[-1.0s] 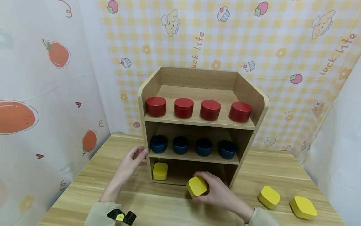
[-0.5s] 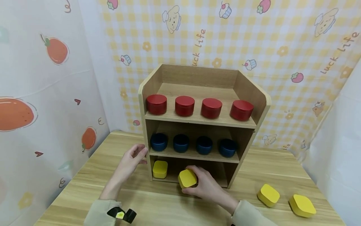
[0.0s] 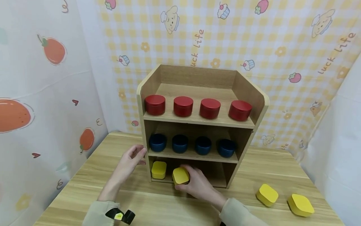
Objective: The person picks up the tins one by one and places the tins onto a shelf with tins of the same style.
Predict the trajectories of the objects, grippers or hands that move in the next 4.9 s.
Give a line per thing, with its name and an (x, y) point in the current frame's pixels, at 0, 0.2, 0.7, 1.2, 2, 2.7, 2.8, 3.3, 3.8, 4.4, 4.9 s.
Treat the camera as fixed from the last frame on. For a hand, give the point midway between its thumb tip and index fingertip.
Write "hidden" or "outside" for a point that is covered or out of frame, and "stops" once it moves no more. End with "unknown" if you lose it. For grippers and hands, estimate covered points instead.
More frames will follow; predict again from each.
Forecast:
right hand: (175, 177) (174, 174) (174, 171) (174, 170) (174, 169) (174, 169) (174, 169) (177, 170) (186, 174) (212, 188) (244, 182)

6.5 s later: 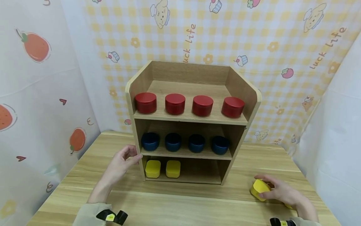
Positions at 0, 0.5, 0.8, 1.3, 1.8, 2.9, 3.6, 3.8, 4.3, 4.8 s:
yellow square tin: (260, 190) (260, 189) (260, 189) (260, 188) (259, 186) (243, 183) (221, 186) (214, 185) (200, 173) (195, 170)
right hand: (257, 188) (256, 188) (257, 188) (257, 189) (256, 186) (239, 184) (217, 187) (209, 186) (195, 174) (190, 171)

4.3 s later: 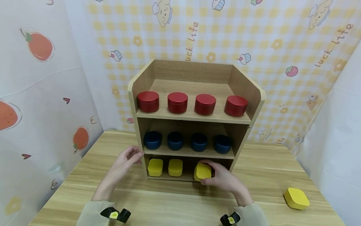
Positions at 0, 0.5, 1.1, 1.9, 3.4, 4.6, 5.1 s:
yellow square tin: (202, 172) (197, 169) stops
right hand: (198, 173) (192, 170) (190, 169) (191, 167) (254, 186) (289, 194) (286, 195)

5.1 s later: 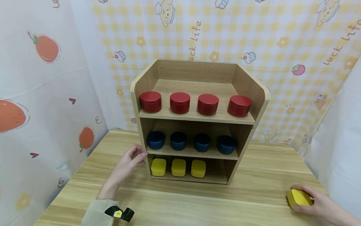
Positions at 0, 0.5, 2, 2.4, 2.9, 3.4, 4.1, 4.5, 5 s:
yellow square tin: (299, 200) (277, 194) (233, 194) (226, 189) (220, 183) (217, 175) (217, 171) stops
right hand: (292, 198) (270, 195) (224, 195) (217, 189) (212, 183) (210, 175) (210, 172) stops

